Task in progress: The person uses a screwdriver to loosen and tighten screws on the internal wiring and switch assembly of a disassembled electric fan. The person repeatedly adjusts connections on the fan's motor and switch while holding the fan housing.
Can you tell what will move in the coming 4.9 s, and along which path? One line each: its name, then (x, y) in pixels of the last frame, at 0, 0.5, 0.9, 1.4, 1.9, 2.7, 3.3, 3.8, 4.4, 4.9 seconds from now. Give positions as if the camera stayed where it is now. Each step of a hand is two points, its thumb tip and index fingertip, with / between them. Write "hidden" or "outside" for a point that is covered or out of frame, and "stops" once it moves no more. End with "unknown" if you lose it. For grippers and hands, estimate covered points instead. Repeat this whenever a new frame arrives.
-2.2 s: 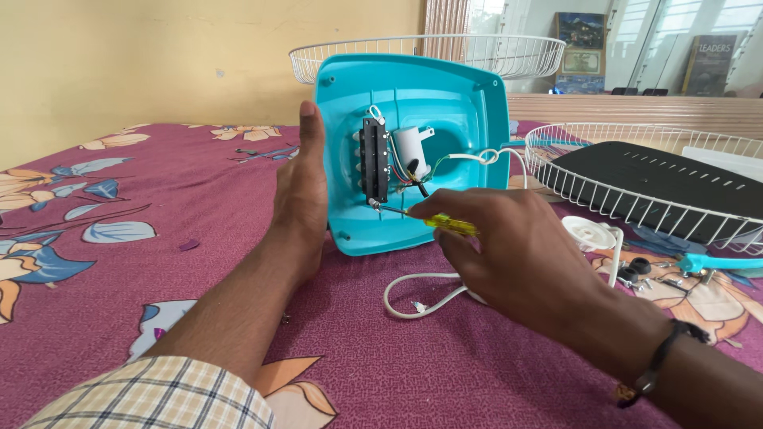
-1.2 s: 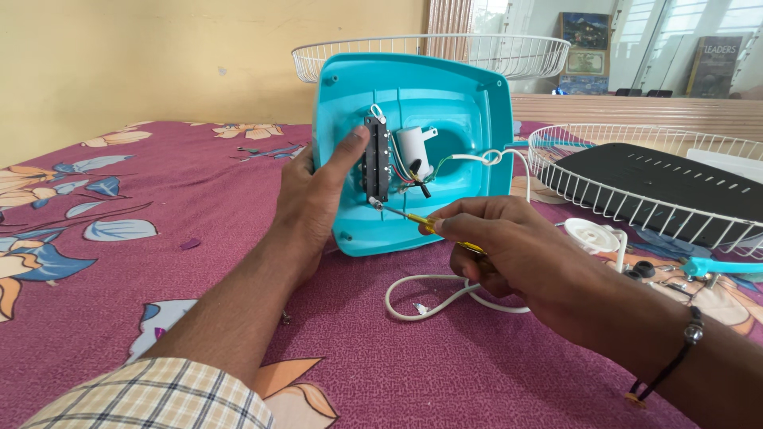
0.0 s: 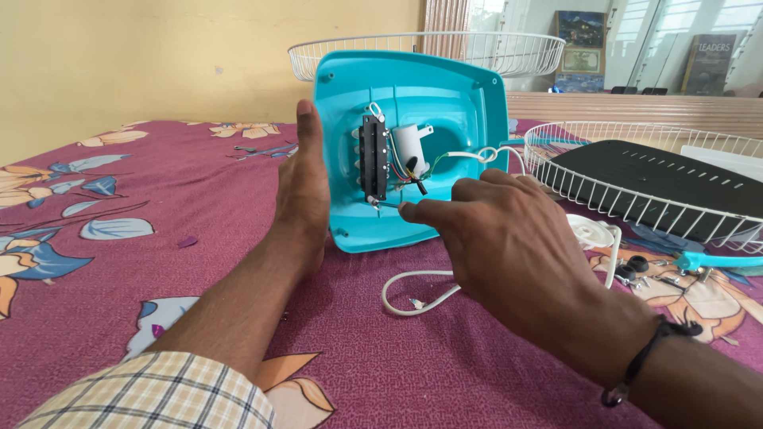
yellow-handled screwdriver: (397, 209) (429, 212) (426, 216) (423, 221) (427, 223) (429, 220) (430, 222) (431, 221) (431, 223) (439, 195)
left hand: (301, 107)/(339, 130) (383, 164)/(361, 146) (378, 163)/(359, 148) (307, 109)/(323, 129) (305, 105)/(355, 134) (379, 166)/(360, 146) (380, 166)/(361, 146) (341, 121)/(356, 148) (334, 118)/(360, 137) (374, 154)/(361, 148)
right hand: (432, 221)/(409, 207) (435, 217)/(420, 213) (432, 214)/(422, 227) (432, 221)/(419, 229) (430, 235)/(411, 218) (444, 215)/(428, 232) (440, 214)/(443, 240) (447, 207)/(446, 230) (440, 228)/(418, 219) (451, 193)/(428, 195)

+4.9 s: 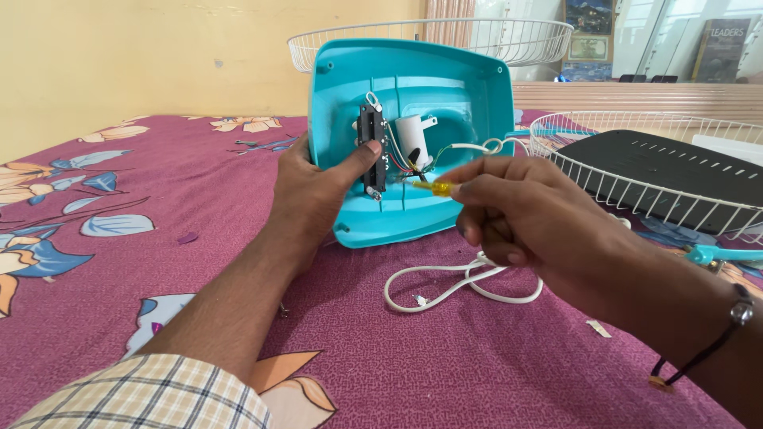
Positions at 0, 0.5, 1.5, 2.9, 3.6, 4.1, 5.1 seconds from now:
yellow-handled screwdriver: (442, 188) (439, 204) (430, 211) (439, 207) (431, 213) (445, 194) (438, 205)
left hand: (376, 147)/(363, 140) (356, 126)/(356, 143) (354, 128)/(363, 148) (310, 99)/(343, 127) (308, 101)/(346, 153) (309, 102)/(352, 141) (309, 103)/(352, 143)
right hand: (454, 186)/(431, 188) (453, 191)/(447, 221) (439, 227)/(433, 215) (450, 189)/(446, 222) (436, 219)/(414, 201) (454, 194)/(445, 197) (447, 193)/(436, 219)

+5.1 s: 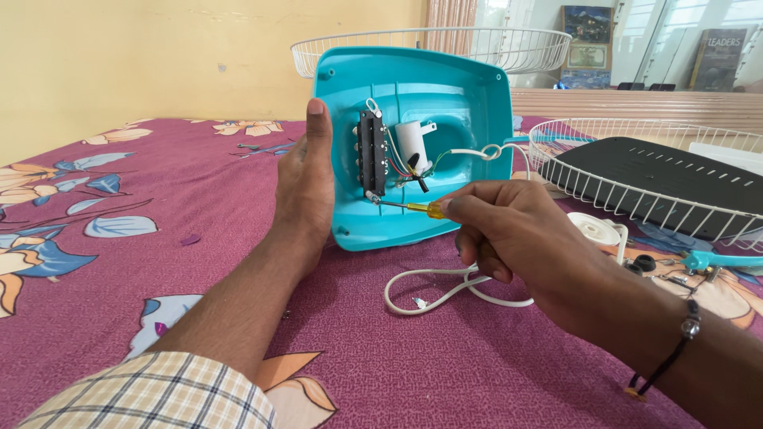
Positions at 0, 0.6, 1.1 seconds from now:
left hand: (311, 107)/(353, 147) (309, 107)/(346, 156) (310, 106)/(345, 118)
right hand: (447, 198)/(436, 223) (441, 206)/(433, 221) (440, 225)/(421, 213)

